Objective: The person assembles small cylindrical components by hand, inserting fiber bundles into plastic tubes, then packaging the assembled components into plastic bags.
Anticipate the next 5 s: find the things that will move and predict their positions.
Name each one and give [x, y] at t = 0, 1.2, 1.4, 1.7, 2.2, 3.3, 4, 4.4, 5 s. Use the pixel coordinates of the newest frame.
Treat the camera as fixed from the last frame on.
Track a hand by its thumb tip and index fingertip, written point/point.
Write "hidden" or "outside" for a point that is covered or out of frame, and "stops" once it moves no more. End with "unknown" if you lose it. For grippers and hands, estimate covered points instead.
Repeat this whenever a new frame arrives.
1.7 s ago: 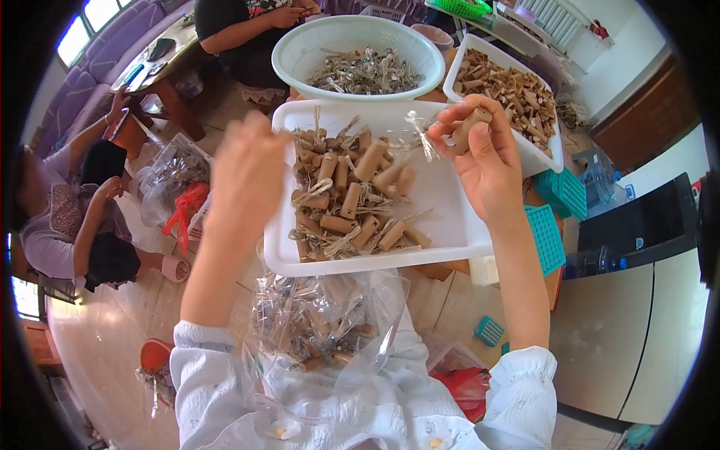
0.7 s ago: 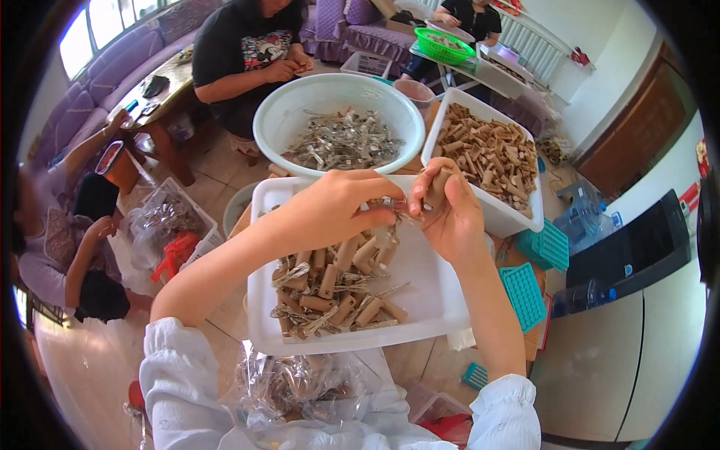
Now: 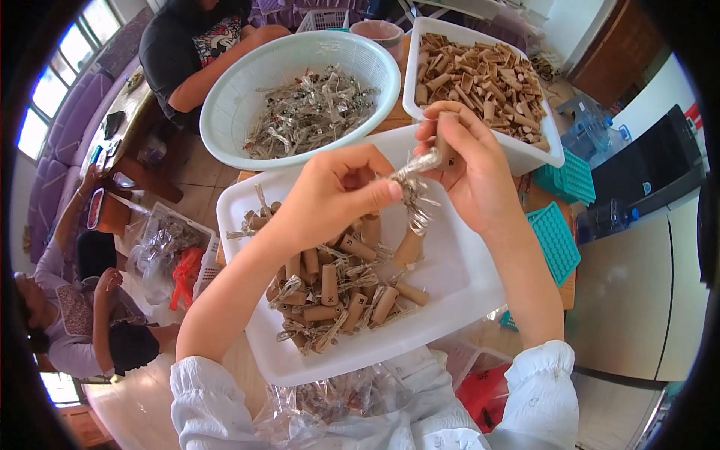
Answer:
brown cardboard tube: [446, 137] hidden hidden hidden [412, 215] [385, 199] [400, 174] [413, 169] [346, 212]
bundle of silvery strings: [414, 180] [400, 185] [379, 183] [370, 158] [401, 159] [383, 170] [408, 139] [439, 104] [347, 180]
short brown cardboard tube: hidden hidden hidden hidden hidden hidden hidden [393, 224] [419, 244]
left hand: [397, 187]/[390, 188] [389, 183]/[395, 168] [376, 162]/[374, 156] [361, 141]/[354, 143] [373, 182]/[376, 158] [373, 170]/[371, 143] [375, 187]/[377, 174] [381, 201]/[378, 196] [316, 126]/[338, 121]
right hand: [448, 115]/[428, 116] [465, 117]/[447, 119] [460, 116]/[442, 121] [434, 126]/[421, 139] [461, 119]/[445, 126] [407, 161]/[408, 148] [440, 127]/[436, 120] [475, 109]/[466, 102] [371, 198]/[375, 147]

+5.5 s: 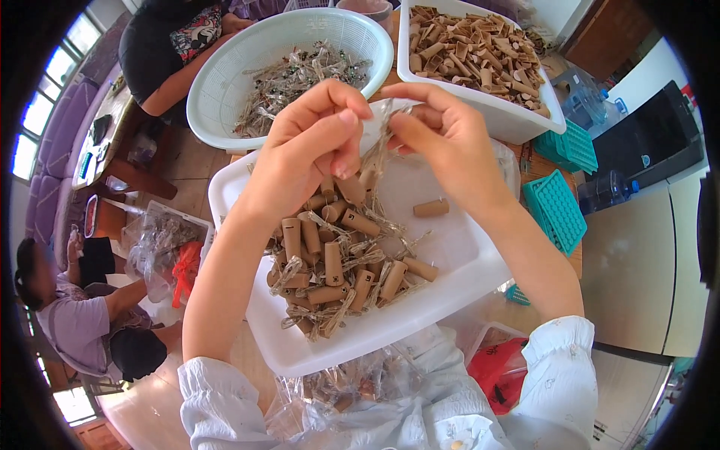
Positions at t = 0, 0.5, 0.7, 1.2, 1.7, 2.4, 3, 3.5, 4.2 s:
brown cardboard tube: [351, 188] [350, 191] [356, 189] [337, 120] [377, 150] [375, 140] [373, 132] [370, 143] [373, 184]
bundle of silvery strings: [379, 141] [377, 154] [371, 143] [330, 94] [370, 127] [377, 132] [364, 120] [369, 135] [362, 186]
left hand: [347, 117]/[366, 115] [377, 128]/[378, 133] [372, 122]/[370, 123] [305, 75]/[314, 78] [367, 119]/[367, 115] [361, 117]/[369, 114] [342, 100]/[353, 95] [350, 115]/[359, 111] [331, 157]/[345, 154]
right hand: [390, 122]/[386, 105] [390, 139]/[400, 125] [395, 129]/[406, 123] [426, 100]/[427, 97] [450, 93]/[444, 79] [461, 84]/[451, 76] [433, 184]/[422, 189] [402, 232]/[398, 230] [378, 189]/[367, 168]

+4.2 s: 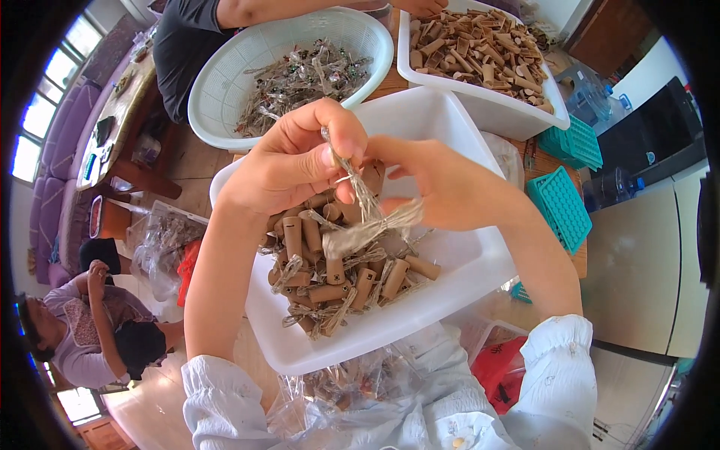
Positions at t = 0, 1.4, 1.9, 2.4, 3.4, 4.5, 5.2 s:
brown cardboard tube: [369, 183] [368, 223] [360, 214] [424, 151] [424, 137] [406, 116] [408, 99]
bundle of silvery strings: [358, 186] [363, 201] [353, 192] [370, 135] [385, 134] [364, 101] [383, 117]
left hand: [326, 157]/[340, 153] [322, 188]/[330, 184] [330, 187]/[340, 184] [359, 128]/[375, 109] [365, 133]/[369, 114] [347, 104]/[364, 95] [308, 76]/[370, 111]
right hand: [377, 188]/[366, 167] [384, 167]/[385, 152] [371, 208]/[374, 185] [390, 169]/[401, 145] [395, 147]/[412, 129] [401, 129]/[402, 98] [405, 120]/[398, 85]

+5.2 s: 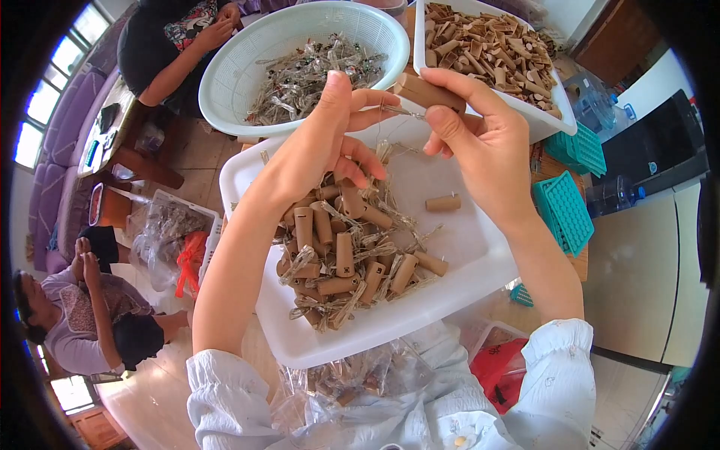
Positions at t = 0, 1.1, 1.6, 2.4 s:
brown cardboard tube: [430, 94] [416, 110] [431, 97] [421, 123]
bundle of silvery strings: [403, 111] [412, 157] [381, 156] [387, 168]
left hand: [333, 65]/[386, 105] [388, 141]/[400, 135] [386, 126]/[395, 123] [386, 120]/[392, 124]
right hand: [426, 115]/[420, 81] [412, 133]/[412, 93] [424, 117]/[426, 82] [389, 127]/[389, 127]

